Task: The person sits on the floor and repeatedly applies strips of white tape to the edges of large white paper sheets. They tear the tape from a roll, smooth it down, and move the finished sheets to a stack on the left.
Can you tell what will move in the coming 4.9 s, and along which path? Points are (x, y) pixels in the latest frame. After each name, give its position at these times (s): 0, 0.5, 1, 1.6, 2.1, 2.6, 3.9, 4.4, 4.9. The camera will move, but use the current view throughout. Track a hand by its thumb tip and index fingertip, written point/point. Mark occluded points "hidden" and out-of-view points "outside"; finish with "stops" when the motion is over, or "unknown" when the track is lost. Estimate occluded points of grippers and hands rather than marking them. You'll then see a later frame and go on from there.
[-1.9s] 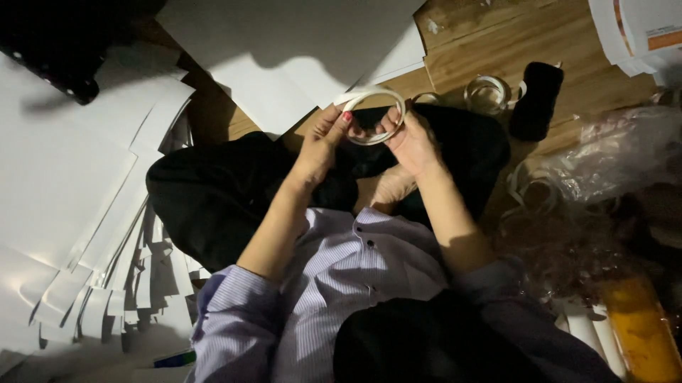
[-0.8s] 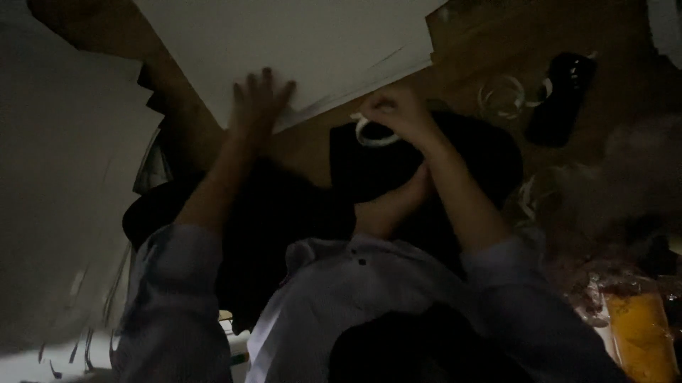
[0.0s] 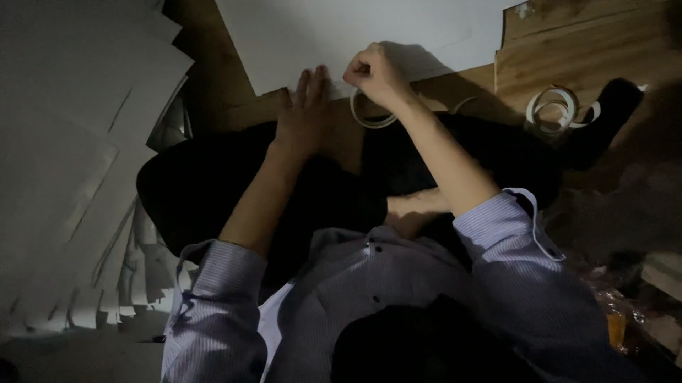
white tape roll: (374, 106) (370, 106) (370, 107) (401, 94) (509, 52) (498, 59) (488, 73) (463, 95) (471, 95)
large white paper sheet: (357, 37) (357, 37) (357, 37) (357, 37) (357, 37) (357, 37) (357, 37) (384, 19) outside
left hand: (330, 113)/(325, 77) (318, 108)/(326, 76) (318, 96)/(333, 76) (317, 117)/(333, 74) (313, 117)/(334, 76) (309, 110)/(333, 73) (325, 116)/(331, 78) (376, 99)/(330, 64) (452, 95)/(460, 53)
right hand: (347, 73)/(346, 83) (346, 72)/(351, 78) (347, 71)/(351, 78) (364, 71)/(368, 41) (481, 30)/(480, 34) (476, 28)/(475, 32) (475, 33)/(478, 34) (453, 52)/(455, 56) (460, 47)/(457, 49)

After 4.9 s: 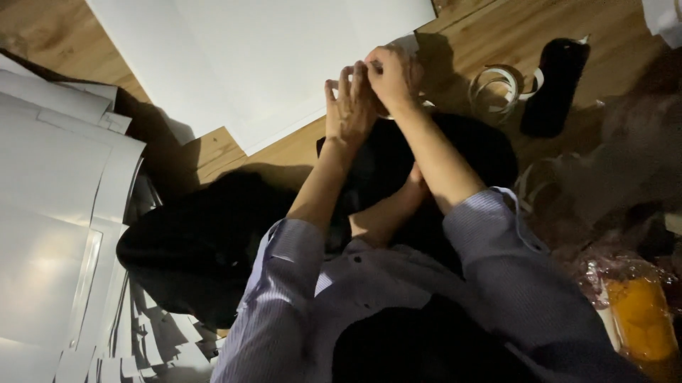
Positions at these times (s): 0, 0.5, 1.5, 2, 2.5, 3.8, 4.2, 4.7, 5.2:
white tape roll: (396, 99) (394, 91) (431, 126) (415, 135) (410, 152) (409, 137) (394, 155) (414, 146) (344, 168)
large white paper sheet: (261, 53) (261, 53) (261, 53) (260, 29) outside (2, 273) stops
left hand: (377, 104)/(368, 66) (375, 94)/(367, 62) (231, 124)/(200, 141) (160, 92)/(187, 112) outside (110, 350)/(98, 330) (206, 255)/(142, 254) (185, 174)/(117, 150) (339, 234)/(315, 229)
right hand: (370, 61)/(368, 63) (373, 62)/(369, 61) (423, 68)/(407, 74) (410, 91)/(397, 98) (396, 123)/(403, 126) (432, 98)/(416, 102) (393, 117)/(389, 119) (463, 104)/(433, 102) (333, 127)/(335, 135)

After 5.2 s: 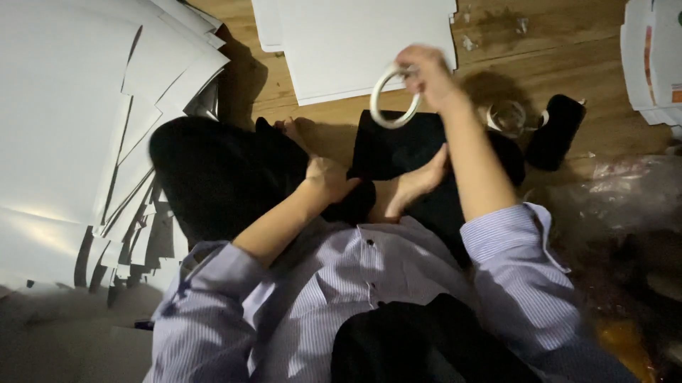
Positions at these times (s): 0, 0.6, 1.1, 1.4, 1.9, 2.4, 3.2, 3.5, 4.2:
white tape roll: (395, 97) (333, 109) (325, 109) (322, 104) (322, 105) (324, 106) (323, 103) (351, 88) (365, 95)
left hand: (363, 181)/(340, 179) (312, 144)/(303, 138) (305, 132)/(300, 135) (306, 129)/(301, 134) (307, 132)/(303, 133) (311, 132)/(303, 130) (294, 120)/(302, 90) stops
right hand: (400, 56)/(399, 65) (312, 90)/(315, 85) (307, 89)/(309, 87) (306, 83)/(309, 81) (307, 84)/(309, 83) (308, 85)/(310, 84) (309, 82)/(311, 81) (328, 73)/(333, 71) (345, 74)/(348, 72)

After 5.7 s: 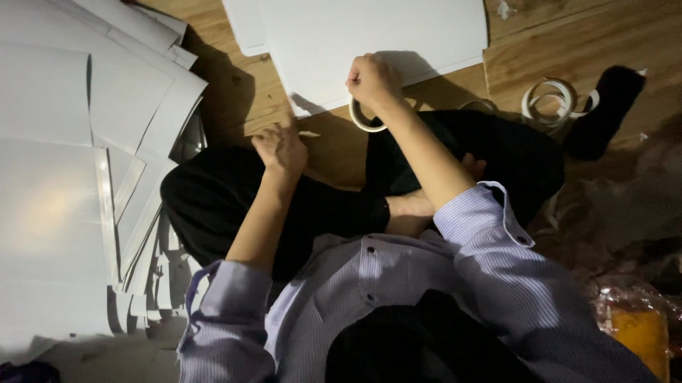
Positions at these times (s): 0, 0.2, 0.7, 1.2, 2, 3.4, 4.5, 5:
white tape roll: (371, 111) (371, 109) (422, 96) (519, 61) (508, 73) (503, 73) (504, 74) (510, 70)
left hand: (296, 140)/(286, 98) (325, 124)/(327, 71) (370, 121)/(345, 78) (376, 121)/(350, 77) (377, 122)/(350, 78) (377, 122)/(350, 77) (436, 81)/(474, 47) (466, 79)/(484, 48)
right hand: (350, 83)/(353, 84) (350, 82)/(352, 80) (386, 74)/(396, 73) (489, 47)/(492, 47) (484, 46)/(486, 46) (481, 47)/(485, 47) (481, 43)/(492, 54) (487, 47)/(489, 47)

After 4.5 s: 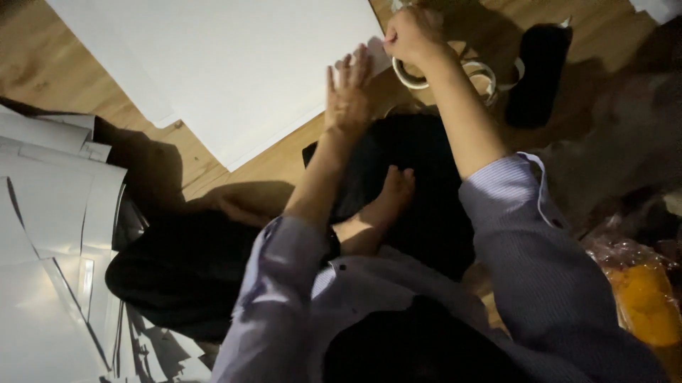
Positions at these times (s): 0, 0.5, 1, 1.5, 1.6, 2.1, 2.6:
white tape roll: (415, 68) (421, 62) (393, 110) (378, 136) (377, 137) (379, 124) (387, 132)
large white paper sheet: (224, 64) (224, 64) (224, 64) (240, 87) (242, 84) (151, 143) (255, 88)
left hand: (347, 97)/(373, 53) (382, 81)/(387, 48) (326, 92)/(288, 57) (174, 137)/(176, 147) (176, 126)/(181, 138) (57, 194)/(62, 202) (226, 136)/(223, 141)
right hand: (383, 43)/(394, 54) (391, 46)/(392, 45) (338, 52)/(371, 21) (319, 119)/(344, 68) (319, 121)/(345, 70) (349, 78)/(356, 57) (360, 87)/(363, 89)

